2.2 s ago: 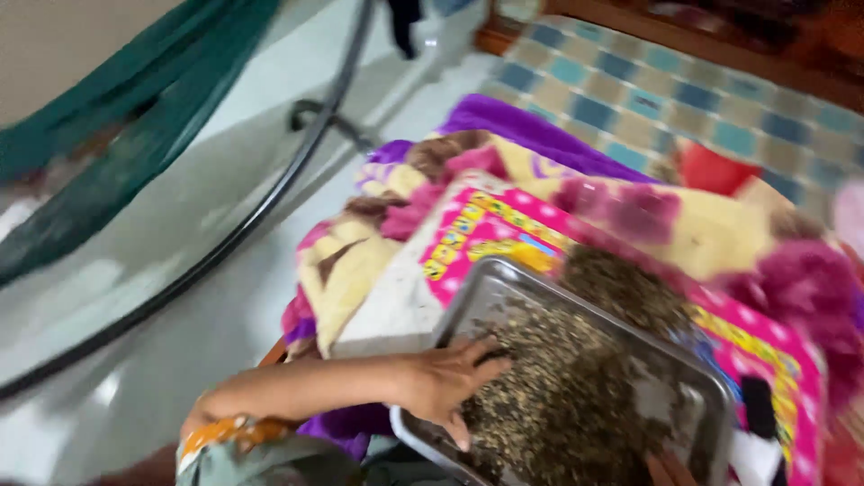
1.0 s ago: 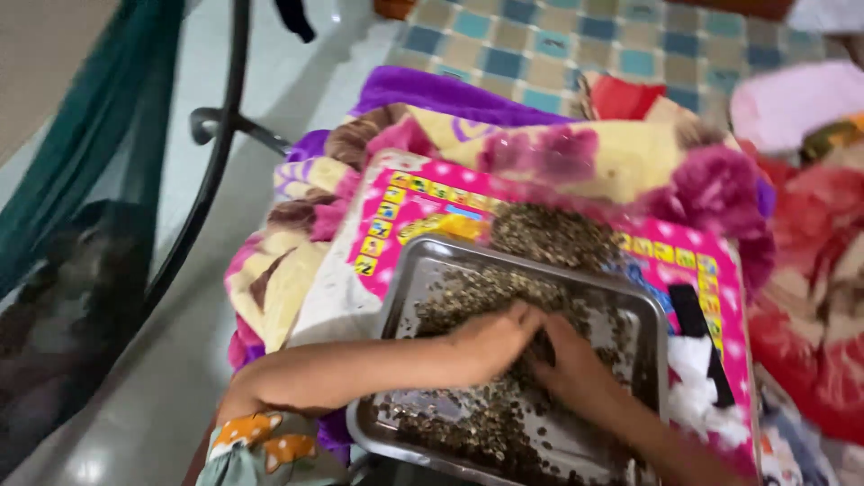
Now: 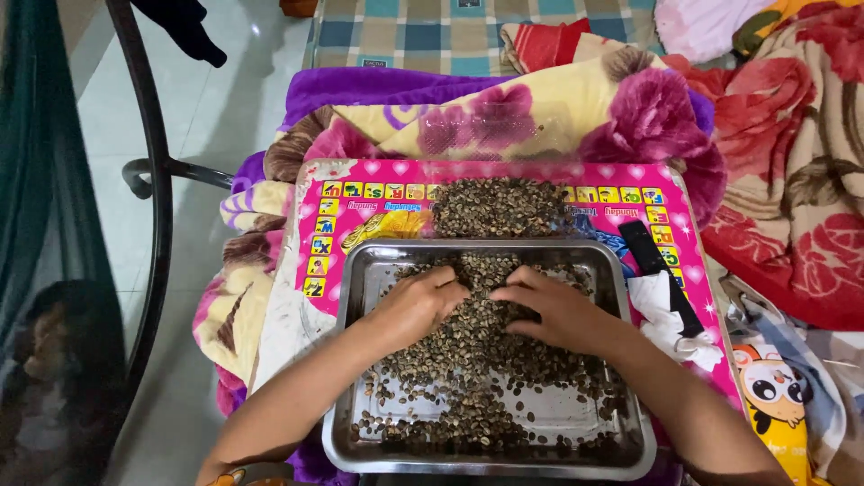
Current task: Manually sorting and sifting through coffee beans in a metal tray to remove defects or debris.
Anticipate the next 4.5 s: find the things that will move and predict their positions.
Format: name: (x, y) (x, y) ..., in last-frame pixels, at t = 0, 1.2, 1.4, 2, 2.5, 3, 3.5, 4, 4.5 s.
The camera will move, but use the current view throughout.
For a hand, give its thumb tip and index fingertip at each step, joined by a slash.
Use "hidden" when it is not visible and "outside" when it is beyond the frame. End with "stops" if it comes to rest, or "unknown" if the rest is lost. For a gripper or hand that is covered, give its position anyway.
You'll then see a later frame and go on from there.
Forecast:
left hand: (456, 298)/(457, 300) (463, 321)/(465, 321) (471, 273)/(480, 274) (464, 326)/(466, 304) (459, 297)/(460, 297) (468, 321)/(467, 315) (467, 310)/(469, 307) (475, 251)/(480, 251) (459, 256)/(457, 263)
right hand: (509, 323)/(496, 299) (534, 294)/(531, 284) (536, 246)/(529, 237) (518, 318)/(497, 314) (509, 313)/(500, 317) (524, 294)/(506, 298) (527, 359)/(515, 339) (527, 269)/(526, 272) (515, 254)/(493, 253)

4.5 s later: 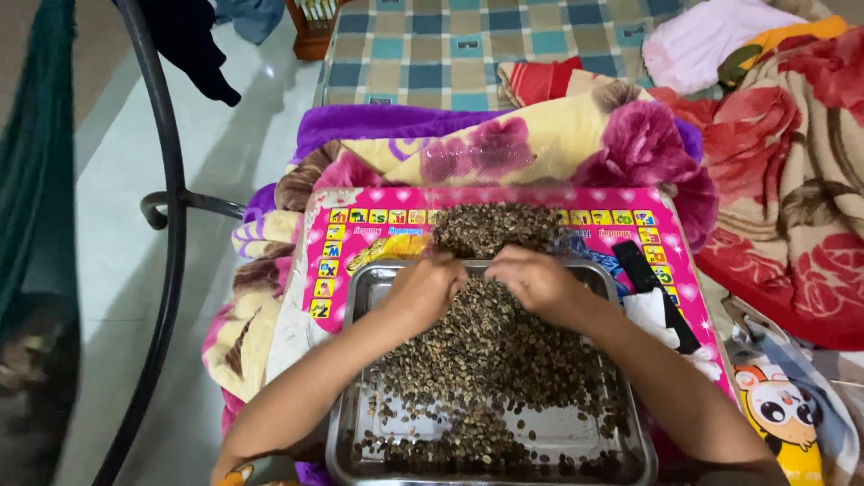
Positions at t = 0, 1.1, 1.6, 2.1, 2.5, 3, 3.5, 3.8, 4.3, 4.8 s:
handful of coffee beans: hidden hidden hidden hidden hidden hidden hidden hidden (486, 414) (480, 319)
left hand: (454, 279)/(452, 287) (449, 302)/(456, 298) (358, 384)/(386, 333) (381, 340)/(395, 338) (445, 267)/(455, 276) (440, 316)/(440, 289) (387, 417)/(403, 368) (407, 442)/(427, 389) (491, 439)/(487, 393) (476, 337)/(482, 315)
right hand: (507, 276)/(487, 276) (513, 271)/(501, 252) (548, 419)/(520, 385) (543, 393)/(523, 369) (535, 362)/(521, 348) (541, 366)/(542, 364) (577, 382)/(569, 365) (567, 407)/(551, 388) (487, 423)/(485, 376) (491, 334)/(477, 295)

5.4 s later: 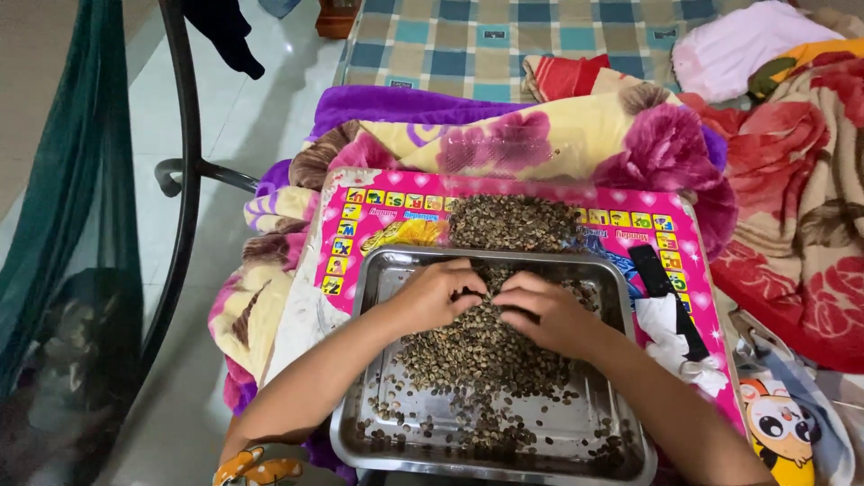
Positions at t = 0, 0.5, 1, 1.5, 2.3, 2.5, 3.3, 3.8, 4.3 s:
handful of coffee beans: hidden hidden hidden hidden hidden hidden hidden (487, 410) (498, 346)
left hand: (476, 299)/(480, 293) (462, 309)/(469, 290) (462, 279)/(467, 275) (455, 261)/(457, 267) (472, 253)/(475, 257) (479, 232)/(488, 226) (412, 399)/(417, 395) (476, 416)/(485, 408) (503, 359)/(513, 352)
right hand: (506, 312)/(492, 302) (514, 294)/(501, 293) (517, 288)/(506, 284) (526, 257)/(507, 249) (518, 256)/(514, 249) (525, 241)/(521, 217) (578, 410)/(563, 392) (504, 401)/(493, 404) (498, 362)/(486, 331)

